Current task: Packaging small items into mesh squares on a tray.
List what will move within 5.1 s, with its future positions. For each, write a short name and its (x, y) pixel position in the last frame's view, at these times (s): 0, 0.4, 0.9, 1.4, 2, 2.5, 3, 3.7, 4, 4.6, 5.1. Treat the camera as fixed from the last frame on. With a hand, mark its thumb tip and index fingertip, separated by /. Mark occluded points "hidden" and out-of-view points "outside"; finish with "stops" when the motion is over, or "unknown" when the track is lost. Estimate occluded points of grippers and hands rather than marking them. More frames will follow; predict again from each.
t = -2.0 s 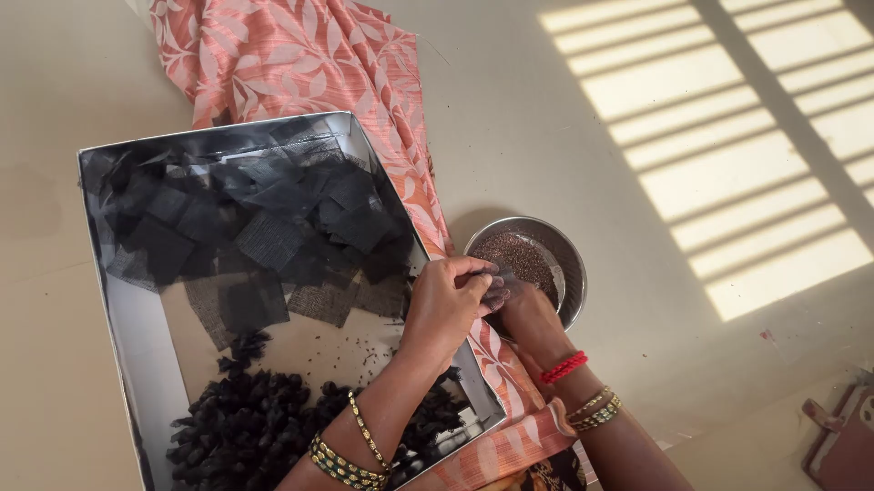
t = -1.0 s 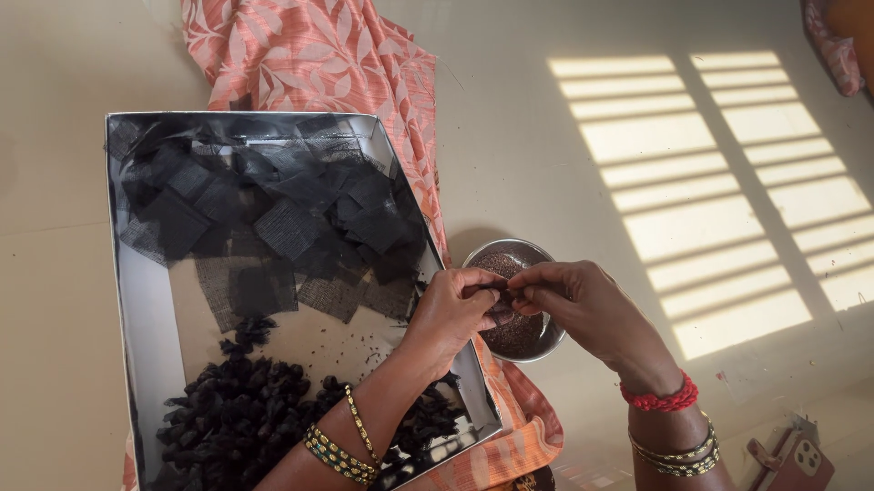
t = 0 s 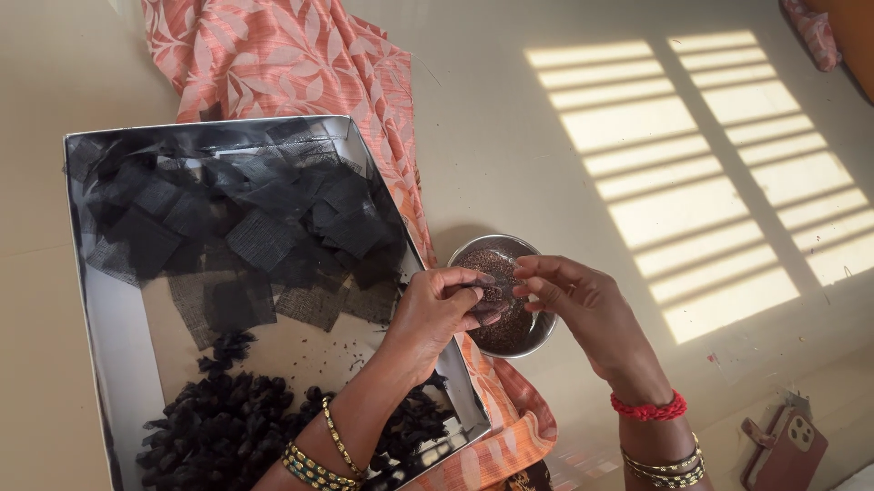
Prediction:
black mesh square: (497, 289) (498, 306) (423, 363) (387, 379) (388, 378) (390, 384) (388, 392) (385, 405) (382, 418) (388, 441) (372, 455)
left hand: (480, 289)/(493, 283) (483, 314)/(493, 306) (406, 371)/(411, 356) (366, 378)/(369, 366) (355, 374)/(369, 360) (369, 393)/(385, 374) (375, 393)/(389, 380) (373, 405)/(389, 392) (360, 426)/(372, 402) (357, 450)/(376, 434) (344, 462)/(361, 445)
right hand: (532, 281)/(518, 267) (520, 308)/(508, 302) (448, 354)/(435, 350) (416, 364)/(406, 359) (413, 363)/(405, 361) (414, 372)/(405, 366) (404, 388)/(394, 374) (394, 411)/(385, 398) (402, 414)/(396, 404) (410, 422)/(393, 424) (392, 457)/(374, 448)

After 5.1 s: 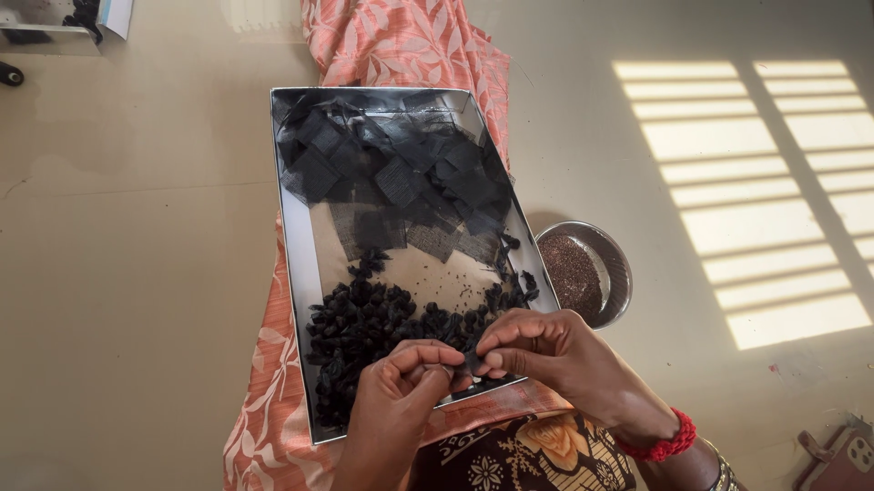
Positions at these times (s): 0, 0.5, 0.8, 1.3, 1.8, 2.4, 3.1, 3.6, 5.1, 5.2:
black mesh square: (472, 361) (476, 360) (476, 369) (479, 350) (480, 355) (478, 382) (487, 370) (488, 370) (495, 330) hidden
left hand: (447, 367)/(459, 359) (462, 367)/(466, 358) (467, 370)/(467, 359) (468, 363)/(457, 314) (474, 364)/(477, 332) (471, 384)/(474, 379) (481, 380)/(474, 350) (482, 377)/(477, 370) (496, 354)/(495, 353) (494, 356)/(493, 353)
right hand: (494, 359)/(477, 353) (495, 353)/(487, 354) (485, 367)/(473, 363) (482, 359)/(466, 344) (495, 355)/(479, 346) (492, 386)/(479, 378) (506, 375)/(497, 368) (501, 375)/(486, 371) (510, 339)/(503, 325) (492, 306)/(487, 287)

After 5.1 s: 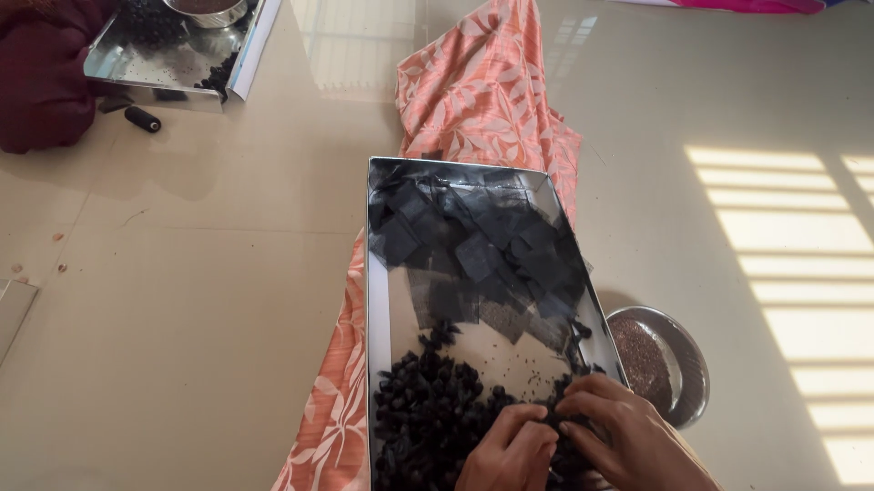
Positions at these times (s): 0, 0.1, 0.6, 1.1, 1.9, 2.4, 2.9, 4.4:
black mesh square: (504, 321) (504, 321) (512, 301) (562, 329) (653, 339) (668, 339) (663, 339) (680, 368)
left hand: (550, 442)/(549, 440) (546, 442)/(545, 438) (529, 428)/(527, 412) (526, 346)/(530, 337) (620, 351)/(630, 353) (640, 352)/(654, 354) (640, 357)/(659, 357) (640, 379)/(652, 386)
right hand: (568, 428)/(560, 411) (551, 389)/(546, 367) (519, 336)/(521, 330) (592, 355)/(590, 344) (594, 378)/(591, 374) (697, 359)/(679, 353) (681, 358)/(663, 348) (673, 385)/(663, 377)

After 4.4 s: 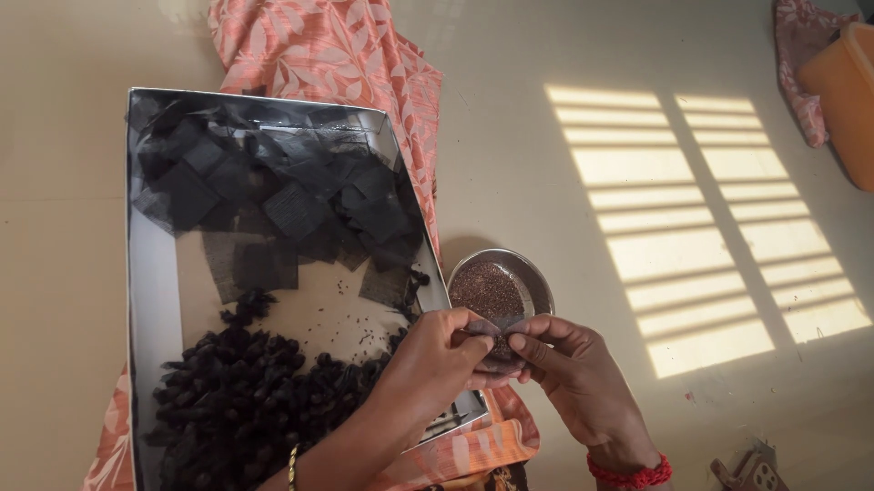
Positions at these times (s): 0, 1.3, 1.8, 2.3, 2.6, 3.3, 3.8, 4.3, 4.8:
black mesh square: (500, 341) (415, 414) (416, 411) (415, 404) (410, 403) (403, 402) (414, 408) (415, 412) (410, 417)
left hand: (487, 340)/(500, 345) (393, 410)/(412, 404) (390, 410)/(412, 400) (390, 410)/(411, 402) (405, 429)/(402, 392) (400, 407)/(392, 386) (387, 403)/(398, 382) (403, 408)/(409, 401) (398, 410)/(408, 401)
right hand: (523, 340)/(515, 332) (437, 398)/(425, 396) (437, 406)/(416, 394) (439, 399)/(425, 391) (443, 393)/(428, 385) (425, 414)/(405, 397) (442, 405)/(432, 391) (427, 418)/(410, 399) (423, 419)/(413, 414)

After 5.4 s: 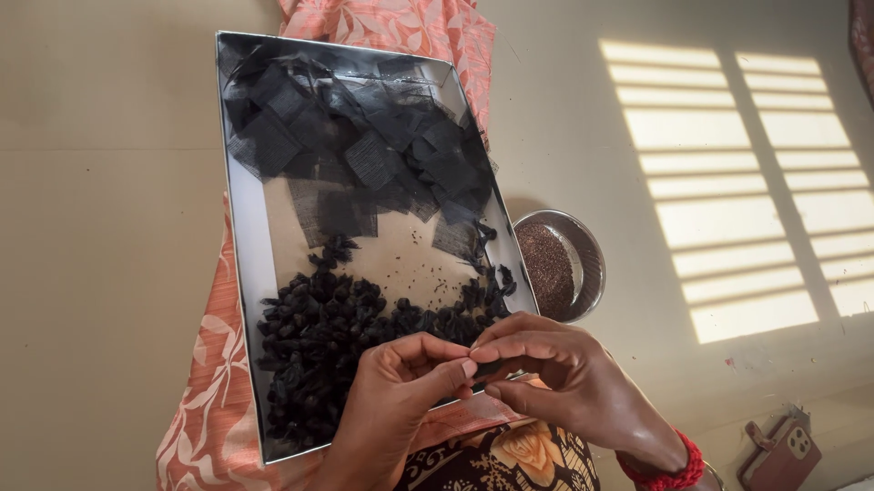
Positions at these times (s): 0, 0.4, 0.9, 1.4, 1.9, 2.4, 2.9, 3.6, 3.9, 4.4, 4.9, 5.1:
black mesh square: (482, 368) (487, 372) (488, 370) (479, 371) (473, 368) (467, 396) (470, 381) (480, 382) (483, 382) (480, 374) (481, 365) hidden
left hand: (469, 365)/(470, 358) (483, 378)/(485, 371) (483, 383)/(488, 366) (472, 385)/(472, 372) (470, 379)/(468, 373) (456, 397)/(455, 392) (464, 394)/(458, 390) (457, 367)/(468, 350) (467, 381)/(470, 376) (468, 360)/(473, 346) (474, 377)/(475, 369) (461, 389)/(464, 383)
right hand: (496, 385)/(476, 358) (501, 374)/(489, 363) (499, 369)/(492, 370) (487, 366)/(486, 367) (486, 371)/(472, 363) (486, 396)/(478, 389) (480, 385)/(472, 381) (497, 393)/(492, 382) (495, 384)/(490, 372) (497, 374)/(489, 362) (484, 363)/(480, 361) (487, 346)/(484, 335)

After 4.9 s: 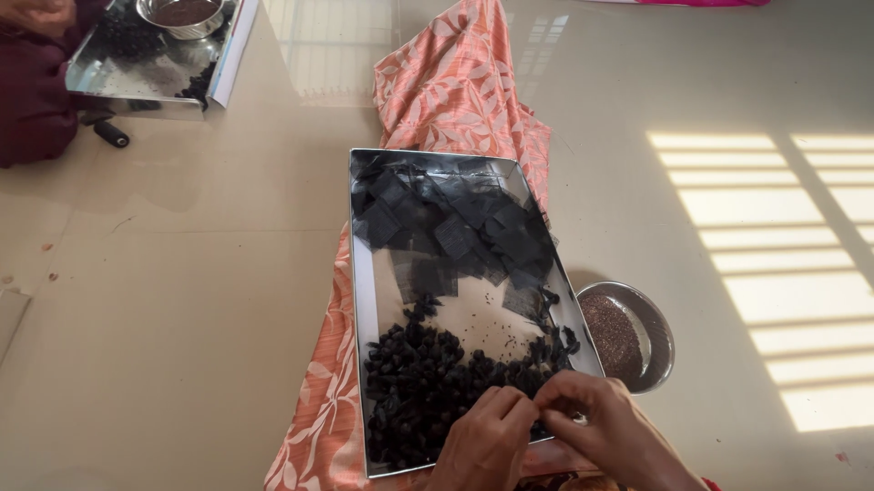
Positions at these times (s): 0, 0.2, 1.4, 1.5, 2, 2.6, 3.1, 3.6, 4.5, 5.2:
black mesh square: (524, 299) (524, 299) (549, 325) (542, 324) (615, 301) (602, 305) (596, 328) (595, 323) (603, 306) (605, 331)
left hand: (530, 423)/(531, 416) (519, 441)/(522, 435) (518, 344)/(522, 340) (506, 341)/(505, 342) (579, 308)/(572, 292) (579, 319)/(586, 291) (584, 322)/(598, 312) (580, 319)/(575, 287) (583, 317)/(599, 290) (590, 323)/(601, 318)
right hand: (540, 412)/(536, 410) (542, 394)/(538, 385) (542, 389)/(533, 362) (565, 371)/(560, 349) (586, 337)/(581, 320) (571, 339)/(568, 324) (602, 342)/(596, 336) (610, 341)/(605, 340) (578, 347)/(577, 338) (610, 364)/(606, 361)

